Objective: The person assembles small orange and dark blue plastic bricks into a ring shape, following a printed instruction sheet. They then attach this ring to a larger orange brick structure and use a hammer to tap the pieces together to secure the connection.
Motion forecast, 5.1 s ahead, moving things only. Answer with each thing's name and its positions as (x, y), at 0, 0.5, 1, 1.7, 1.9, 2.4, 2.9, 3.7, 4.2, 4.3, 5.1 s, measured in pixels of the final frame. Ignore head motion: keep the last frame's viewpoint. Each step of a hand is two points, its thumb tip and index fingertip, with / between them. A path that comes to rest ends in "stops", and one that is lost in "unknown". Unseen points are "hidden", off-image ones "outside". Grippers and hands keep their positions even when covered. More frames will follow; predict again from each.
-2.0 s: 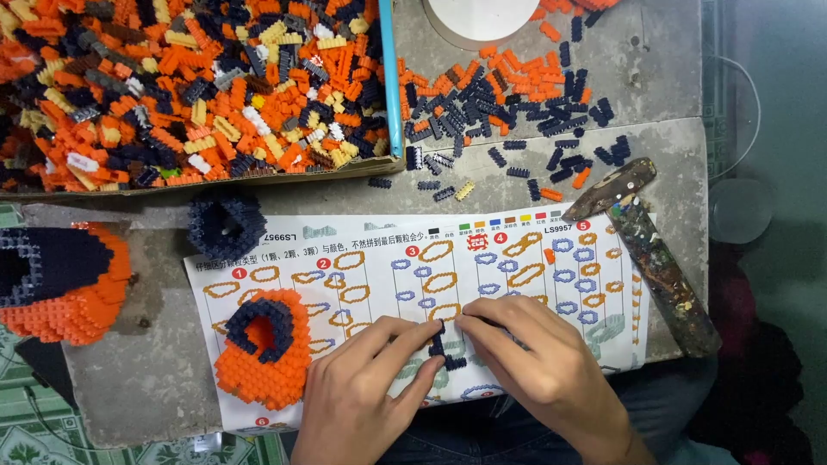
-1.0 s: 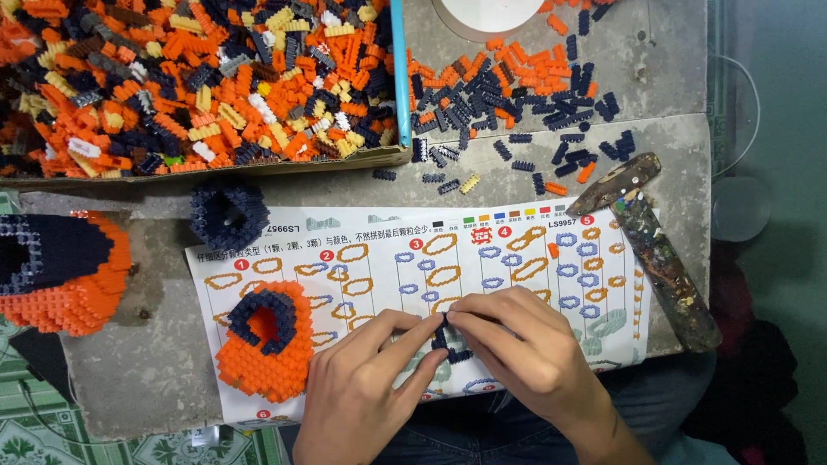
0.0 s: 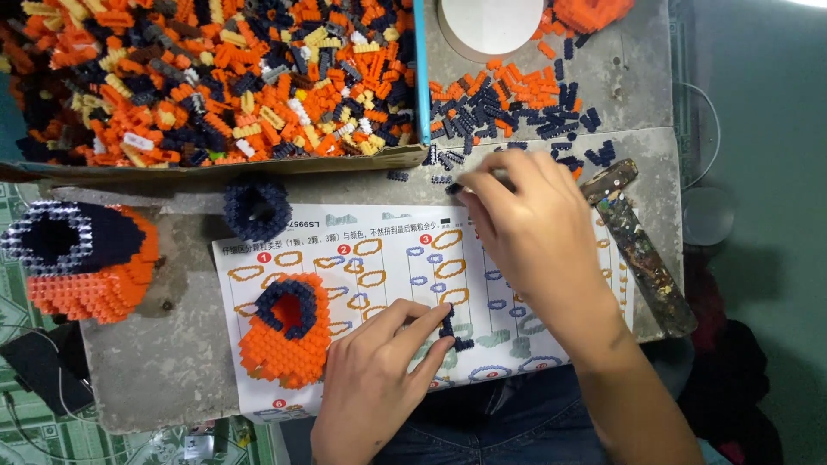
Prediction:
small dark blue brick: (454, 189) (468, 292) (466, 300) (459, 303) (459, 302) (461, 303) (463, 304) hidden hidden hidden hidden
short dark blue brick: hidden (511, 237) (511, 237) (511, 237) (511, 237) (511, 237) (498, 243) (482, 310) (480, 332) (472, 327) hidden
right hand: (466, 194)/(466, 176) (488, 323)/(475, 298) (473, 322)/(471, 307) (472, 327)/(465, 307) (471, 329)/(464, 306) (485, 332)/(463, 308) (504, 262)/(499, 239) (493, 331)/(485, 309) (484, 324)/(479, 304) (474, 332)/(476, 316) (459, 325)/(458, 310)

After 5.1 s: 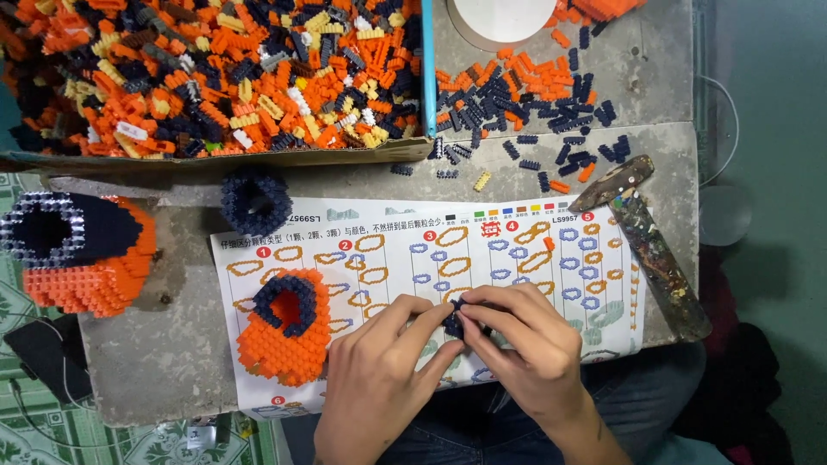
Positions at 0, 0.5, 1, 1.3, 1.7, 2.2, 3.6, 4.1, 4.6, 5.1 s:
dark blue brick ring assembly: (455, 323) (454, 322) (460, 327) (458, 323) (460, 322) (461, 324) (466, 332) (468, 334) (469, 333) (461, 328)
small dark blue brick: hidden hidden hidden hidden (599, 159) (594, 156) (492, 325) (494, 327) (495, 326) hidden
right hand: (465, 326)/(464, 311) (467, 337)/(458, 310) (601, 212)/(594, 189) (618, 167)/(617, 152) (606, 169)/(608, 142) (607, 170)/(612, 150) (506, 335)/(489, 307) (503, 343)/(485, 307) (499, 332)/(493, 308) (475, 330)/(473, 315)

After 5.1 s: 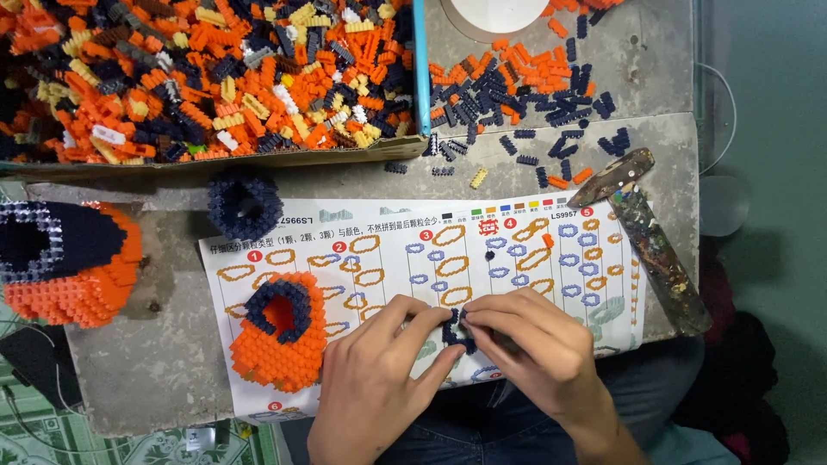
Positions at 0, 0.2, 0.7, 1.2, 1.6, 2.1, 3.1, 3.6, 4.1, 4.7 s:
dark blue brick ring assembly: (457, 332) (456, 331) (455, 331) (453, 331) (452, 330) (453, 329) (444, 323) (439, 319) (440, 317) (458, 308)
tiny dark blue brick: (490, 254) (490, 254) (490, 254) (490, 254) (490, 254) (490, 254) (490, 254) (490, 254) (487, 253) (490, 336)
left hand: (453, 348)/(443, 319) (451, 348)/(441, 317) (453, 348)/(440, 319) (452, 350)/(442, 317) (452, 349)/(441, 318) (450, 349)/(442, 316) (424, 344)/(431, 305) (445, 350)/(443, 335) (446, 350)/(445, 340) (443, 348)/(454, 330)
right hand: (471, 333)/(469, 319) (467, 332)/(465, 318) (469, 335)/(466, 320) (467, 335)/(465, 320) (465, 338)/(464, 319) (472, 345)/(463, 319) (478, 344)/(474, 329) (471, 349)/(469, 333) (496, 280)/(493, 251) (502, 358)/(497, 336)

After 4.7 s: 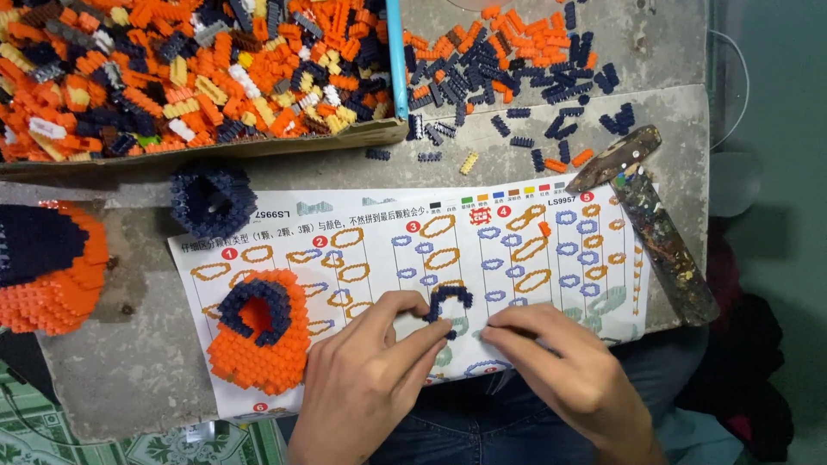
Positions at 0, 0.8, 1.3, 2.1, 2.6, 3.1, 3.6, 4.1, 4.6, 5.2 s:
dark blue brick ring assembly: (447, 306) (452, 315) (449, 316) (443, 318) (426, 318) (421, 331) (422, 329) (421, 325) (421, 323) (428, 316)
small dark blue brick: hidden hidden hidden hidden hidden hidden hidden (491, 291) (483, 303) (462, 297)
left hand: (431, 349)/(442, 330) (431, 349)/(430, 324) (430, 347)/(431, 321) (435, 348)/(437, 316) (436, 356)/(430, 331) (432, 365)/(420, 354) (430, 366)/(421, 354) (429, 363)/(426, 350) (427, 359)/(423, 348) (428, 354)/(429, 336)
right hand: (495, 358)/(489, 335) (471, 337)/(461, 331) (470, 351)/(458, 330) (522, 315)/(495, 290) (515, 121)/(512, 101) (509, 96)/(506, 85) (511, 99)/(515, 87) (488, 313)/(485, 284) (488, 324)/(488, 297) (475, 331)/(470, 306)

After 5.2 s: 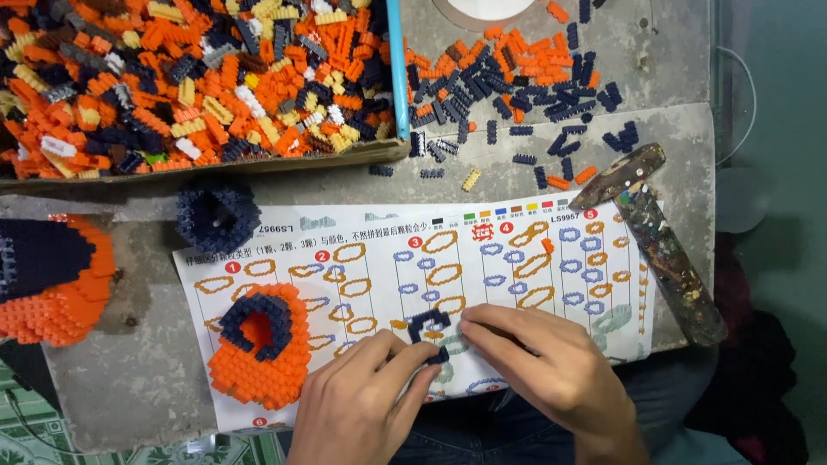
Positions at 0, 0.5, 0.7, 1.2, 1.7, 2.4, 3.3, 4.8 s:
small dark blue brick: (463, 318) (458, 340) (448, 348) (446, 347) (446, 347) (442, 344) hidden hidden
left hand: (428, 374)/(429, 356) (432, 371)/(435, 345) (432, 371)/(435, 349) (429, 371)/(432, 347) (429, 370)/(432, 348) (428, 368)/(429, 347) (434, 364)/(436, 339) (442, 361)/(436, 331)
right hand: (475, 352)/(470, 328) (469, 362)/(468, 351) (459, 365)/(459, 355) (459, 362)/(459, 355) (460, 366)/(460, 355) (456, 365)/(453, 354) (470, 361)/(463, 347) (780, 452)/(777, 440)

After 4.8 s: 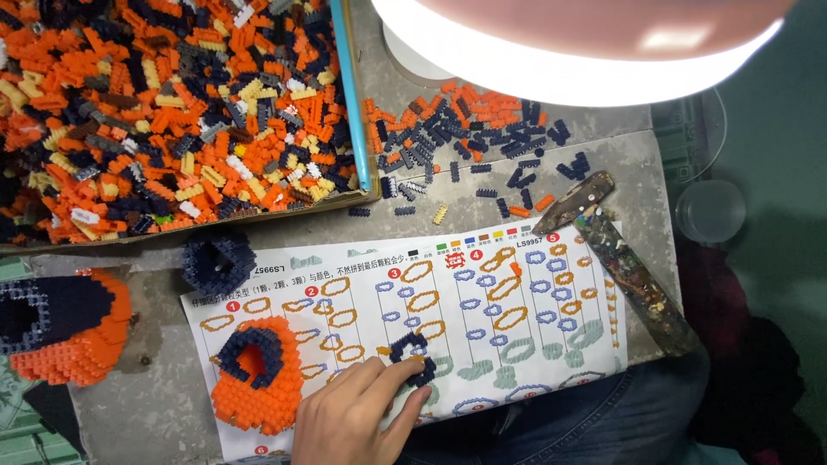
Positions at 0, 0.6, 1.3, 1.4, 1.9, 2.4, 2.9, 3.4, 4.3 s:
dark blue brick ring assembly: (412, 359) (412, 351) (422, 368) (421, 374) (445, 411) (437, 411) (437, 412) (434, 409) (429, 409)
small dark blue brick: (526, 199) (526, 199) (484, 297) (477, 319) (450, 360) (445, 361) (446, 361) (443, 359) hidden
left hand: (419, 394)/(413, 366) (418, 388)/(416, 360) (419, 364)/(416, 342) (422, 372)/(419, 350) (436, 417)/(430, 386) (434, 421)/(428, 389) (435, 426)/(429, 391) (432, 421)/(428, 387) (428, 421)/(425, 385)
right hand: outside (536, 207)/(546, 197) (485, 335)/(482, 308) (482, 358)/(479, 336) (466, 408)/(455, 392) (457, 412)/(448, 396) (459, 414)/(450, 399) (453, 412)/(446, 394) (449, 415)/(442, 397)

